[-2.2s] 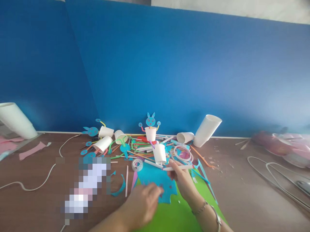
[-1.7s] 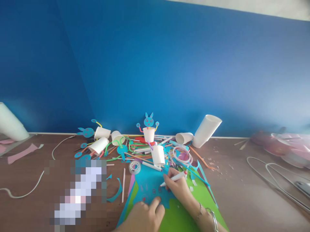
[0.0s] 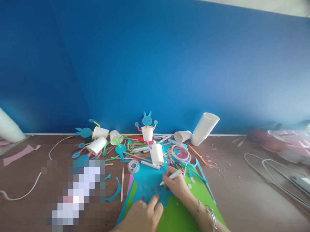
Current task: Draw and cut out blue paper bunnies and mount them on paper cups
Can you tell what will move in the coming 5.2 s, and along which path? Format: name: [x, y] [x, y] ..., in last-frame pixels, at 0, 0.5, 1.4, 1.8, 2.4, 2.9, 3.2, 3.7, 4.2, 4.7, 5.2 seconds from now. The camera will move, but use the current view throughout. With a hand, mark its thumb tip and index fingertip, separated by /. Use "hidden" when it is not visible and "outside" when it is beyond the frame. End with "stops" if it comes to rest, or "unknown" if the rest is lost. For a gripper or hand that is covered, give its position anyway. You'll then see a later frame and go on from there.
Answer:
white marker with red end: [171, 177] [173, 175] [172, 177] [167, 179] [167, 178] [166, 178] [165, 180] [165, 180] [171, 172] [177, 175] [175, 177]
left hand: [155, 217]/[157, 212] [155, 218]/[157, 212] [155, 219]/[156, 214] [156, 219]/[157, 214] [156, 218]/[157, 213] [156, 219]/[157, 214] [156, 218]/[157, 214] [156, 219]/[157, 215] [160, 226]/[160, 229] [143, 189]/[150, 178] [143, 178]/[146, 170]
right hand: [163, 175]/[168, 179] [164, 174]/[169, 178] [162, 172]/[167, 178] [158, 178]/[163, 181] [158, 177]/[163, 180] [157, 176]/[162, 180] [156, 179]/[161, 181] [156, 179]/[161, 182] [161, 166]/[167, 175] [165, 169]/[171, 175] [163, 174]/[170, 178]

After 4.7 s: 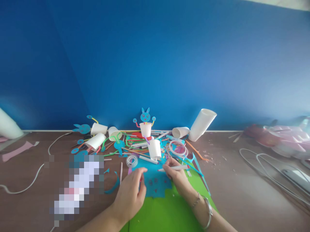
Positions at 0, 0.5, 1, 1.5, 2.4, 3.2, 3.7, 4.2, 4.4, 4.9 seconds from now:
white marker with red end: [174, 168] [172, 170] [168, 178] [167, 177] [172, 168] [168, 181] [170, 183] [169, 184] [169, 184] [162, 181]
red marker cap: hidden [138, 171] [139, 173] [139, 172] [141, 174] [148, 184] [156, 198] [152, 195] [153, 194] [147, 183]
left hand: [141, 181]/[148, 172] [141, 171]/[144, 164] [142, 172]/[145, 167] [142, 173]/[145, 166] [146, 174]/[149, 169] [151, 188]/[152, 184] [159, 199]/[161, 200] [153, 198]/[156, 191] [154, 199]/[157, 191] [151, 186]/[154, 188]
right hand: [162, 163]/[168, 168] [161, 168]/[167, 172] [159, 177]/[164, 179] [158, 178]/[163, 179] [164, 164]/[168, 169] [154, 179]/[160, 182] [158, 176]/[164, 187] [158, 176]/[161, 188] [157, 177]/[161, 189] [159, 175]/[162, 181]

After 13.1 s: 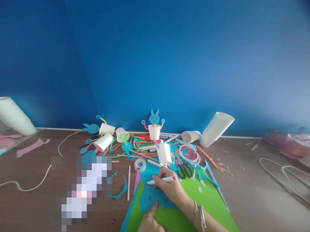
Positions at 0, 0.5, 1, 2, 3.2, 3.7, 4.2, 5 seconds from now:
white marker with red end: [162, 180] [163, 181] [163, 183] [162, 181] [162, 182] [164, 178] [167, 179] [172, 183]
left hand: [171, 231]/outside [165, 229]/outside [166, 229]/outside [164, 230]/outside [170, 229]/outside [166, 228]/outside [170, 220]/[166, 222] [153, 183]/[154, 169]
right hand: [154, 176]/[159, 180] [156, 177]/[161, 182] [156, 178]/[160, 183] [155, 177]/[160, 181] [155, 176]/[160, 181] [157, 172]/[163, 178] [160, 170]/[166, 179] [166, 173]/[170, 184]

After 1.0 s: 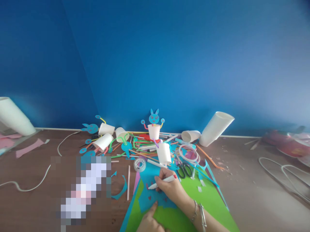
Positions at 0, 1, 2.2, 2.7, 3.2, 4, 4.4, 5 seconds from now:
white marker with red end: [162, 182] [162, 181] [162, 181] [164, 178] [166, 178] [171, 183] [168, 193] [164, 187]
red marker cap: hidden hidden hidden hidden hidden [148, 182] [150, 192] hidden
left hand: [165, 229]/outside [164, 229]/outside [170, 229]/outside [166, 227]/outside [169, 220]/[166, 222] [152, 183]/[154, 169] [154, 197]/[160, 176] [155, 188]/[156, 169]
right hand: [155, 178]/[160, 182] [154, 176]/[159, 181] [154, 176]/[159, 181] [157, 172]/[163, 178] [160, 170]/[165, 179] [166, 173]/[170, 183] [158, 185]/[164, 193] [165, 181]/[165, 186]

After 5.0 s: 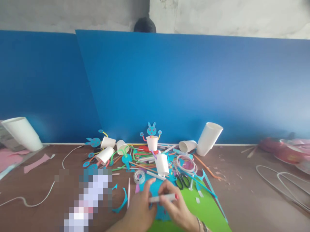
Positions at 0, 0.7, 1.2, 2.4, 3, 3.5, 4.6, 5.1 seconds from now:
white marker with red end: [162, 198] [146, 159] [148, 163] [147, 165] stops
blue paper sheet with drawings: [155, 189] [155, 189] [155, 189] [160, 195] [160, 196] [159, 196] [158, 196] [156, 195]
black-handled scissors: [181, 180] hidden hidden [189, 177] [208, 201] [191, 192] [180, 189] [173, 187]
left hand: [154, 200]/[155, 181] [141, 164]/[140, 166] [145, 169]/[145, 167] [174, 228]/[174, 214] [165, 219]/[171, 206] [164, 216]/[171, 203] [164, 219]/[171, 206] [164, 219]/[170, 207]
right hand: [162, 191]/[162, 197] [175, 176]/[176, 183] [175, 175]/[175, 181] [191, 183]/[184, 176] [212, 205]/[208, 205] [195, 192]/[194, 200] [185, 190]/[183, 195] [176, 189]/[176, 190]

